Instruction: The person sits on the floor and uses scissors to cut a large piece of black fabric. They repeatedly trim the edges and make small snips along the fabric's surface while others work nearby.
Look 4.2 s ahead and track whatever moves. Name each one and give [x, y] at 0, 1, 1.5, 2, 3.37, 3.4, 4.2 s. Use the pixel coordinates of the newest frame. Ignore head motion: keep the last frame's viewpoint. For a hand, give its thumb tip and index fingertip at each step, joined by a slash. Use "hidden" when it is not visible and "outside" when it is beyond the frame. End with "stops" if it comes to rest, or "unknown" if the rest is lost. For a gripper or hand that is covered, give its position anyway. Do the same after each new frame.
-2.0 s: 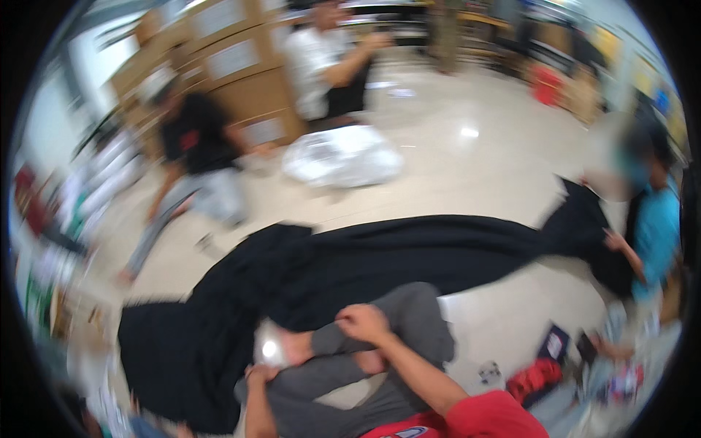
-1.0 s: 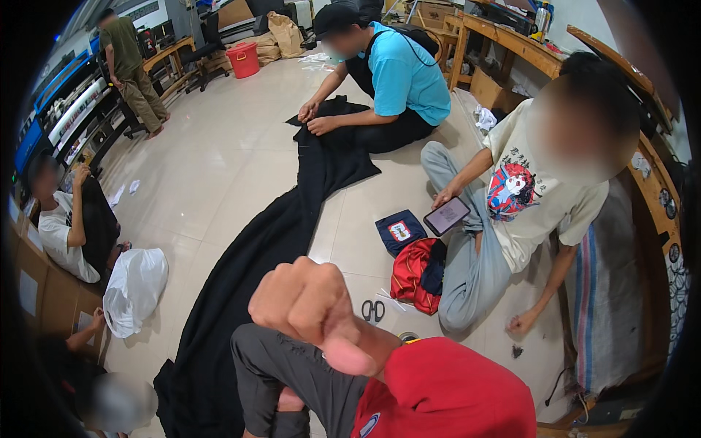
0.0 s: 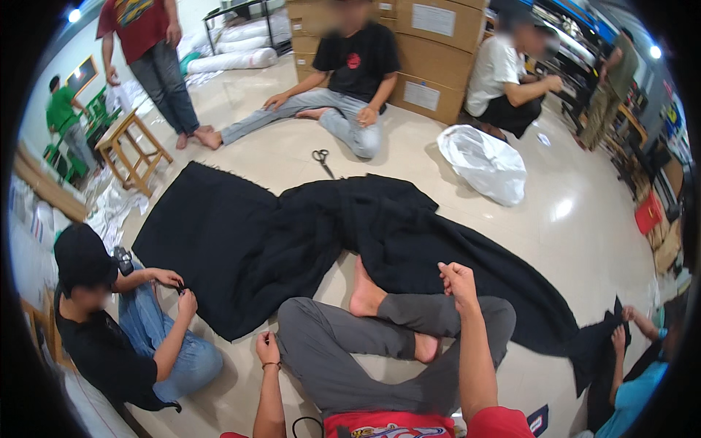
large black tailor's scissors: [324, 165] [327, 174] [366, 161] [478, 291] [529, 270] [529, 267] [494, 277]
large black ribbed fabric: [378, 230] [378, 230] [378, 230] [378, 230] [378, 230] [378, 230] [456, 268]
left hand: [272, 332]/[271, 333] [291, 355]/[285, 361] [282, 341]/[279, 349] [349, 272]/[348, 263] [445, 283]/[444, 270] [435, 279]/[434, 265] [420, 303]/[419, 287]
right hand: [441, 263]/[445, 277] [343, 188]/[347, 190] [401, 150]/[402, 157] [474, 240]/[482, 249] [494, 289]/[498, 286] [499, 284]/[501, 285] [473, 299]/[479, 296]

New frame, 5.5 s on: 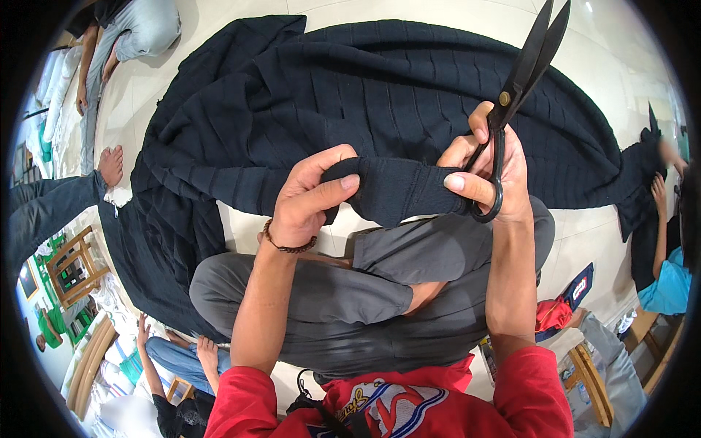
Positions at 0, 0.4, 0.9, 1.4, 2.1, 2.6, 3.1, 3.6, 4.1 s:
large black tailor's scissors: [505, 104] [536, 111] [538, 99] [441, 96] [622, 209] [549, 138] [505, 117] [522, 122] [548, 131]
large black ribbed fabric: [372, 126] [370, 143] [368, 132] [425, 126] [444, 42] [398, 21] [388, 6] [387, 48] [377, 94]
left hand: [355, 178]/[357, 175] [361, 308]/[375, 297] [343, 70]/[341, 60] [362, 65]/[352, 43] outside [366, 90]/[364, 97] [340, 35]/[347, 32] [347, 112]/[362, 99] [395, 233]/[372, 253]
right hand: [446, 177]/[482, 131] [498, 185]/[517, 144] [501, 107]/[512, 111] [419, 130]/[443, 128] [586, 175]/[605, 188] [505, 140]/[522, 141] [467, 131]/[483, 133] [486, 125]/[499, 132] [513, 123]/[525, 132]

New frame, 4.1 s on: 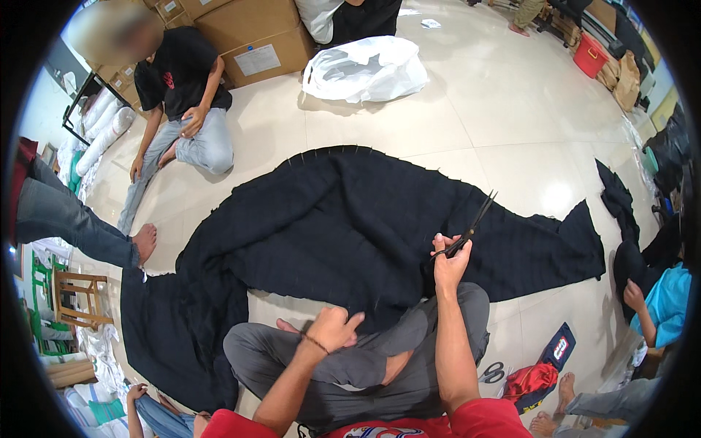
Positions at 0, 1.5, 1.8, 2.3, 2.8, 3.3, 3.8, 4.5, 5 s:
large black tailor's scissors: [468, 232] [446, 240] [463, 216] [455, 227] [417, 259] [497, 270] [526, 235] [475, 264] [669, 168]
large black ribbed fabric: [350, 230] [361, 212] [350, 220] [338, 215] [359, 206] [382, 238] [330, 268] [292, 277] [303, 247]
left hand: [365, 312]/[351, 328] [389, 272]/[380, 271] [354, 288]/[356, 280] [329, 286]/[329, 278] [351, 248]/[352, 261] [284, 279]/[301, 262] [169, 264]/[190, 248] [392, 349]/[390, 332] [251, 246]/[268, 236]
right hand: [440, 235]/[452, 239] [427, 255]/[445, 254] [437, 232]/[453, 233] [431, 243]/[443, 241] [395, 268]/[406, 271] [485, 250]/[489, 248] [503, 219]/[509, 230] [437, 283]/[451, 271] [645, 149]/[638, 134]

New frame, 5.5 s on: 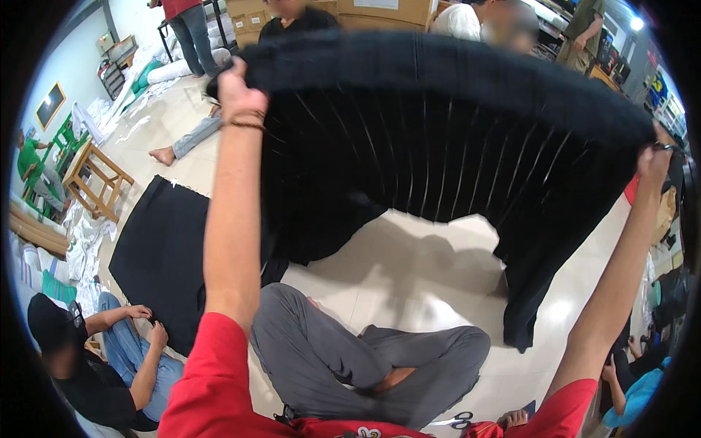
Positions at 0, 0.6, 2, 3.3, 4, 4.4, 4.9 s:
large black tailor's scissors: [668, 147] [565, 294] [623, 231] [449, 288] [589, 283] [615, 180] [498, 277]
large black ribbed fabric: [422, 137] [395, 224] [424, 255] [434, 222] [452, 242] [448, 164] [423, 219]
left hand: [235, 53]/[251, 45] [385, 267]/[383, 267] [325, 139]/[331, 143] [419, 258]/[424, 257] [280, 181]/[298, 167] [288, 63]/[294, 59] [312, 225]/[314, 227]
right hand: [654, 133]/[654, 125] [550, 290]/[552, 295] [600, 214]/[612, 214] [445, 288]/[437, 290] [560, 261]/[570, 262] [594, 164]/[603, 168] [478, 273]/[486, 275]

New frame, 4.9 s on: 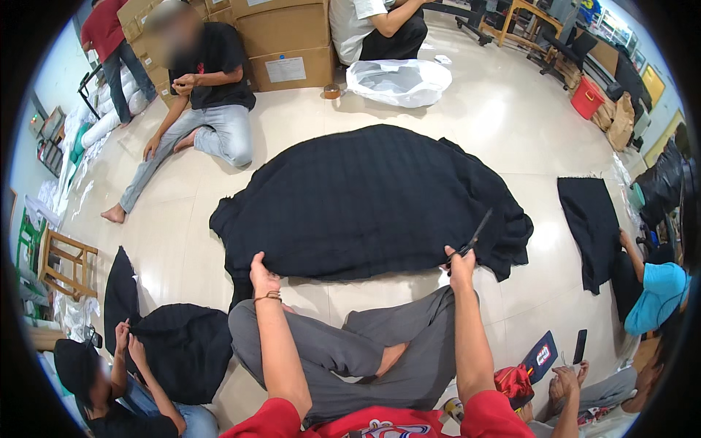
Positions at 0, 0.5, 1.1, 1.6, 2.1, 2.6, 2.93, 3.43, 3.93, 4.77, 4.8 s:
large black tailor's scissors: [471, 243] [437, 253] [420, 238] [414, 242] [356, 316] [353, 301] [366, 301] [361, 269] [349, 278] [322, 263] [322, 266]
large black ribbed fabric: [372, 206] [366, 215] [363, 217] [359, 218] [368, 215] [373, 214] [370, 216] [369, 215] [369, 215] [363, 218] [362, 219]
left hand: [261, 249]/[265, 249] [339, 283]/[331, 277] [321, 255]/[306, 236] [332, 269]/[334, 258] [333, 271]/[331, 268] [334, 272]/[331, 269] [324, 261]/[320, 259] [321, 257]/[317, 254] [315, 253]/[313, 252] [286, 255]/[284, 254] [284, 255]/[282, 254]
right hand: [448, 245]/[457, 244] [423, 263]/[431, 259] [411, 251]/[422, 242] [402, 255]/[412, 251] [373, 318]/[345, 332] [364, 301]/[344, 311] [376, 302]/[353, 314] [367, 264]/[353, 282] [359, 274]/[343, 293] [322, 263]/[317, 281] [323, 266]/[318, 284]

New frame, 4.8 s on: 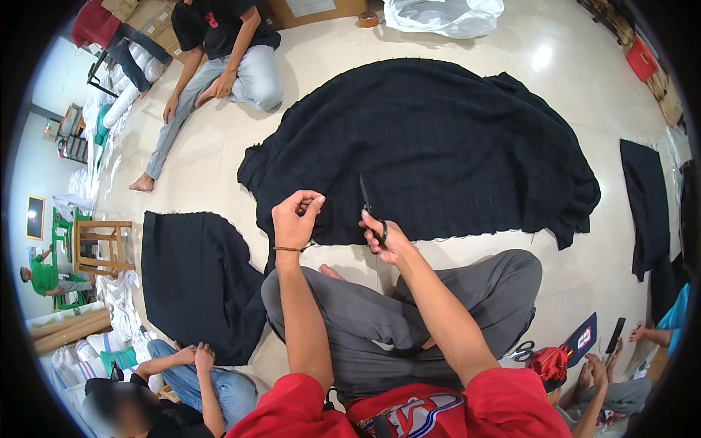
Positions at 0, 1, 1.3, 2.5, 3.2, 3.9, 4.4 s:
large black tailor's scissors: [367, 207] [422, 255] [466, 238] [414, 273] [464, 225] [490, 191] [449, 141]
left hand: [321, 198]/[319, 197] [270, 226]/[269, 225] [310, 245]/[308, 223] [406, 240]/[407, 238] [393, 219]/[387, 204] [407, 254]/[392, 245] [396, 86]/[392, 81]
right hand: [368, 207]/[362, 227] [432, 257]/[415, 276] [469, 249]/[453, 260] [409, 280]/[406, 294] [449, 242]/[452, 245] [474, 209]/[493, 203] [442, 156]/[448, 155]

